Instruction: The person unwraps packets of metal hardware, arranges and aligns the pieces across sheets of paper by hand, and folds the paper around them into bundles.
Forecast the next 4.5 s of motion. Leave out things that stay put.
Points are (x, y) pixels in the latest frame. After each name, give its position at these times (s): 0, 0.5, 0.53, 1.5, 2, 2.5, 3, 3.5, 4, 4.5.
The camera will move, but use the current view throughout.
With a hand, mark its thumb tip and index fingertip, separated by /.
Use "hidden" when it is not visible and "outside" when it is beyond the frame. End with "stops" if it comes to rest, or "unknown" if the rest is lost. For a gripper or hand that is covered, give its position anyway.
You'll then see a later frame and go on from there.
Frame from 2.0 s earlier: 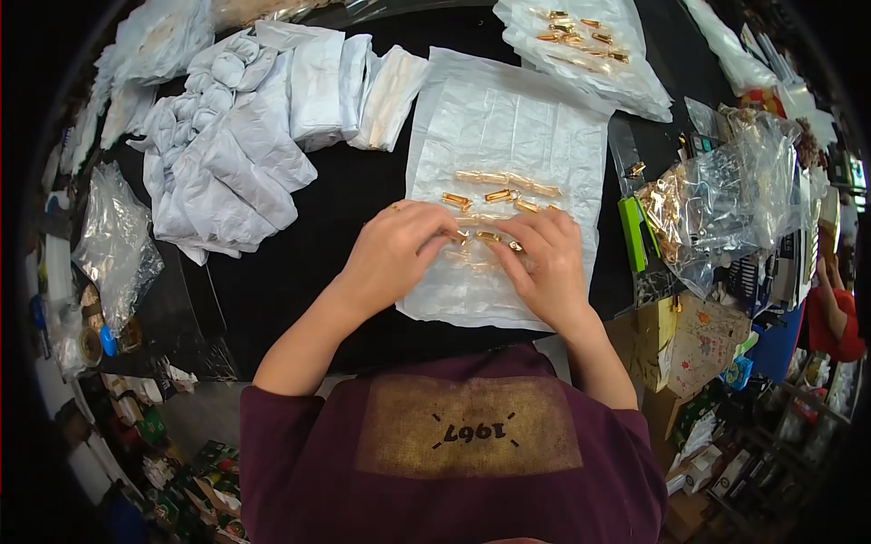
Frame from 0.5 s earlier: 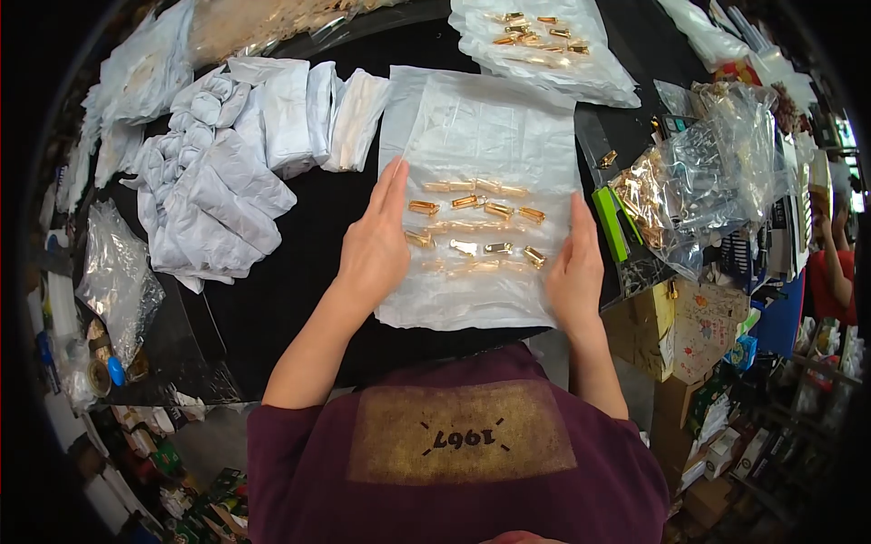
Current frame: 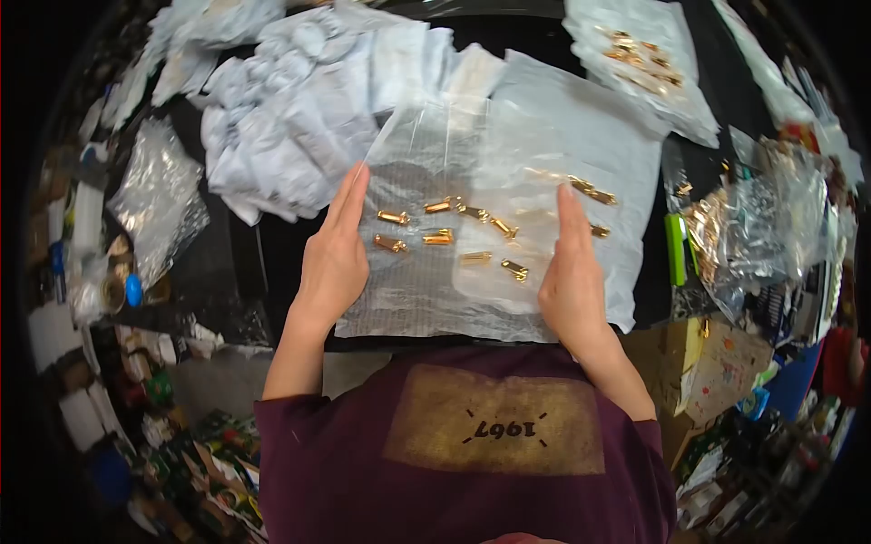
translucent tissue sheet: (456, 224) (427, 226) stops
left hand: (349, 225)/(367, 167) (374, 257)/(378, 230) (380, 255)/(384, 229) (381, 215)/(383, 190) (373, 222)/(376, 207) (397, 236)/(396, 218) (404, 233)/(404, 216) (549, 259)/(558, 235) (546, 253)/(550, 230) (542, 250)/(547, 227)
right hand: (562, 254)/(569, 185) (475, 241)/(460, 221) (468, 242)/(455, 224) (447, 204)/(450, 197) (500, 232)/(490, 216) (477, 239)/(475, 221) (607, 207)/(612, 182) (560, 334)/(582, 334) (532, 321)/(558, 324) (521, 307)/(544, 309)

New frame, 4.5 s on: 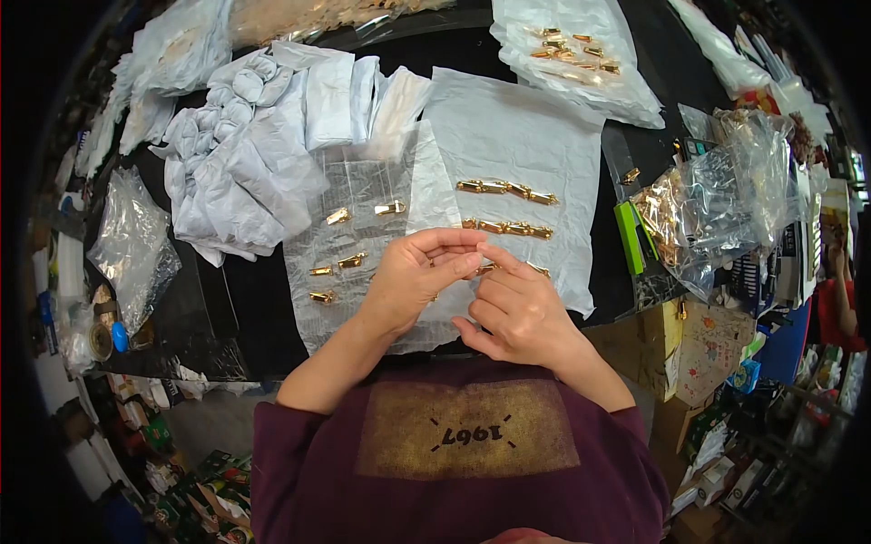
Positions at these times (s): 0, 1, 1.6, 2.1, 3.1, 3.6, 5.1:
left hand: (474, 261)/(480, 237) (166, 286)/(156, 266) unknown
right hand: (463, 318)/(485, 318) outside/(654, 524) outside/(650, 521) (722, 522)/(704, 496) (572, 418)/(568, 413) (543, 402)/(539, 389) (533, 368)/(525, 357)

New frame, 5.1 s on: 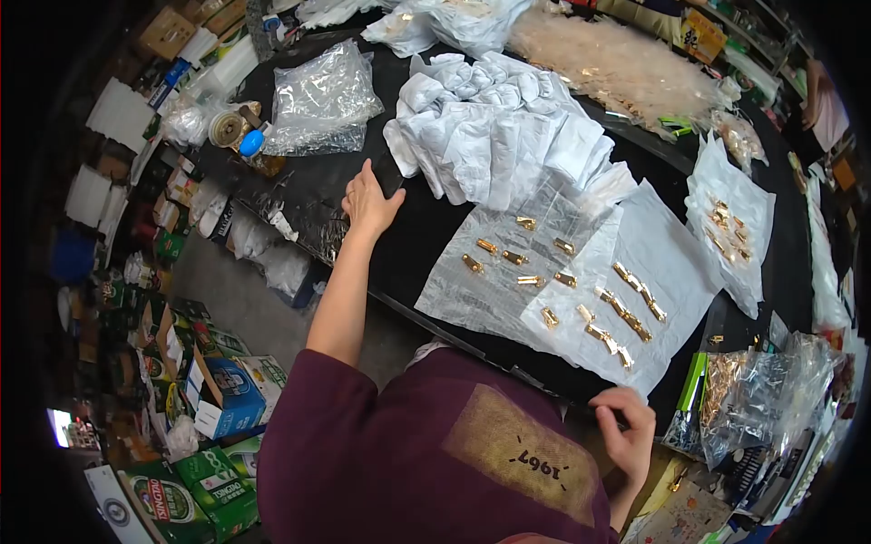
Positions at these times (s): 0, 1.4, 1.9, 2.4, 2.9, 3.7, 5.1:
gold metal clasp: (621, 269) (621, 269) (618, 268) (639, 249) stops
gold metal clasp: (634, 283) (634, 283) (631, 279) (661, 271) stops
gold metal clasp: (659, 311) (659, 311) (657, 312) (656, 313) (655, 313) (674, 298) (671, 305)
gold metal clasp: (619, 307) (619, 307) (619, 307) (619, 307) (619, 307) (619, 307) (633, 294)
left hand: (401, 193)/(367, 162) (583, 295)/(600, 287) (616, 268)/(623, 257) (635, 246)/(640, 241) (645, 290)/(652, 284) (622, 271)/(629, 268) (626, 296)/(641, 284)
right hand: (590, 417)/(591, 404) (651, 368)/(654, 365) (646, 290)/(649, 277) (665, 278)/(671, 269) (665, 324)/(669, 312) (658, 316)/(664, 309) (652, 342)/(658, 326)

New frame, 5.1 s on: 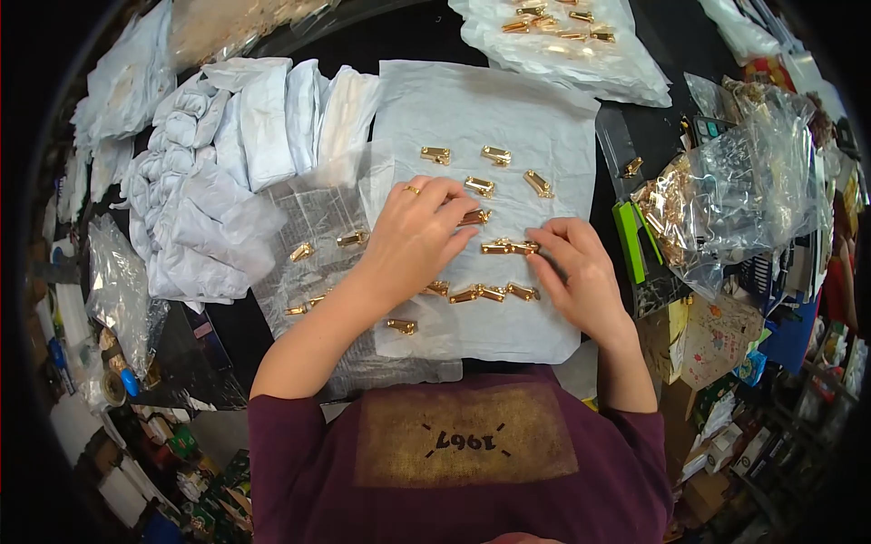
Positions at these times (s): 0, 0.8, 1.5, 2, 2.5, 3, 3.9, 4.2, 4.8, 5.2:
translucent tissue sheet: (357, 269) (357, 269) (357, 269) (357, 269) (357, 269) (357, 269) (357, 269) (344, 287) stops
gold metal clasp: (525, 248) (528, 251) (528, 217) stops
gold metal clasp: (435, 288) (434, 288) (432, 288) (432, 265) (425, 270) (418, 275) (418, 275) hidden hidden hidden
gold metal clasp: (464, 294) (464, 294) (464, 294) (464, 294) (465, 292) (448, 300) hidden hidden hidden hidden
left hand: (465, 232)/(472, 204) (484, 258)/(485, 247) (414, 291)/(414, 263) (416, 287)/(416, 275) (449, 300)/(457, 288) (372, 295)/(380, 283) (274, 314)/(260, 281) (278, 314)/(271, 272) (275, 319)/(263, 272) (266, 314)/(238, 276)
right hand: (541, 256)/(536, 234) (541, 262)/(540, 249) (528, 305)/(530, 287) (500, 304)/(497, 285) (517, 313)/(516, 302) (550, 228)/(545, 210) (433, 331)/(401, 319) (417, 329)/(376, 295) (396, 333)/(374, 245) (409, 330)/(406, 230)

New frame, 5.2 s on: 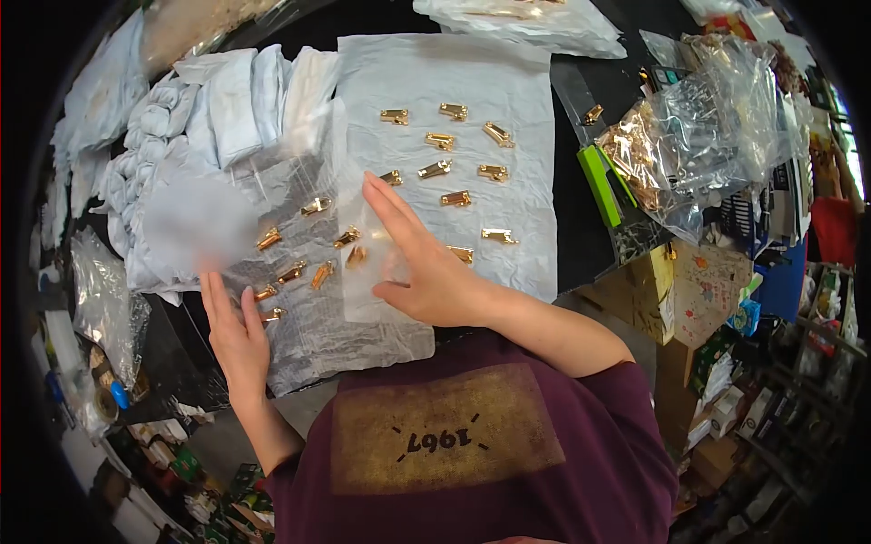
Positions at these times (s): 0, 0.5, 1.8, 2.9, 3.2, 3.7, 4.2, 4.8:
translucent tissue sheet: (316, 258) (408, 194) (440, 171) outside outside stops
white wrapping paper sheet: (446, 170) (446, 170) (443, 160) outside outside stops
left hand: (238, 291)/(209, 253) (319, 211)/(268, 145) (378, 225)/(355, 152) outside (371, 29)/outside (272, 171)/(266, 126) (413, 238)/(423, 198) (443, 209)/(448, 183)
right hand: (379, 288)/(366, 180) (508, 246)/(533, 120) (516, 226)/(521, 144) outside (600, 16)/outside (571, 108)/(553, 75) (483, 238)/(514, 127) (471, 230)/(540, 180)

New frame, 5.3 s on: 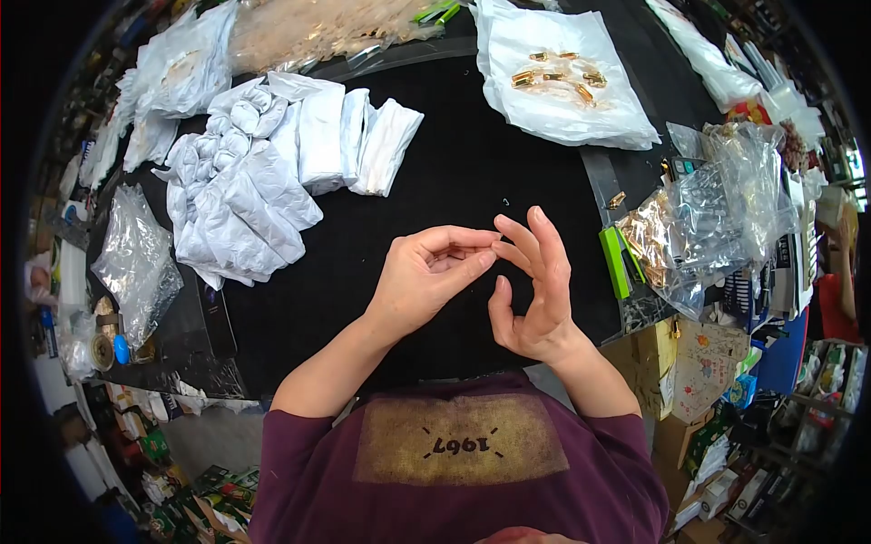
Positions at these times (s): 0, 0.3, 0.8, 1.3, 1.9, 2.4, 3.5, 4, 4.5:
white paper packet of hardware: (388, 147) (388, 147) (392, 133) (465, 253) (462, 226) (469, 218) (456, 276) (464, 261) (460, 196)
left hand: (486, 255)/(492, 239) (488, 252)/(494, 237) (396, 176)/(385, 139) (442, 289)/(456, 251) (394, 243)/(410, 208) (428, 226)/(438, 201) (401, 404)/(419, 381) (429, 215)/(432, 189) (350, 114)/(349, 105)
right hand: (503, 273)/(542, 248) (504, 272)/(535, 256) (488, 270)/(472, 227) (490, 228)/(489, 212) (532, 261)/(539, 262) (517, 264)/(512, 240) (539, 233)/(544, 198) (531, 218)/(524, 169) (562, 159)/(553, 123)

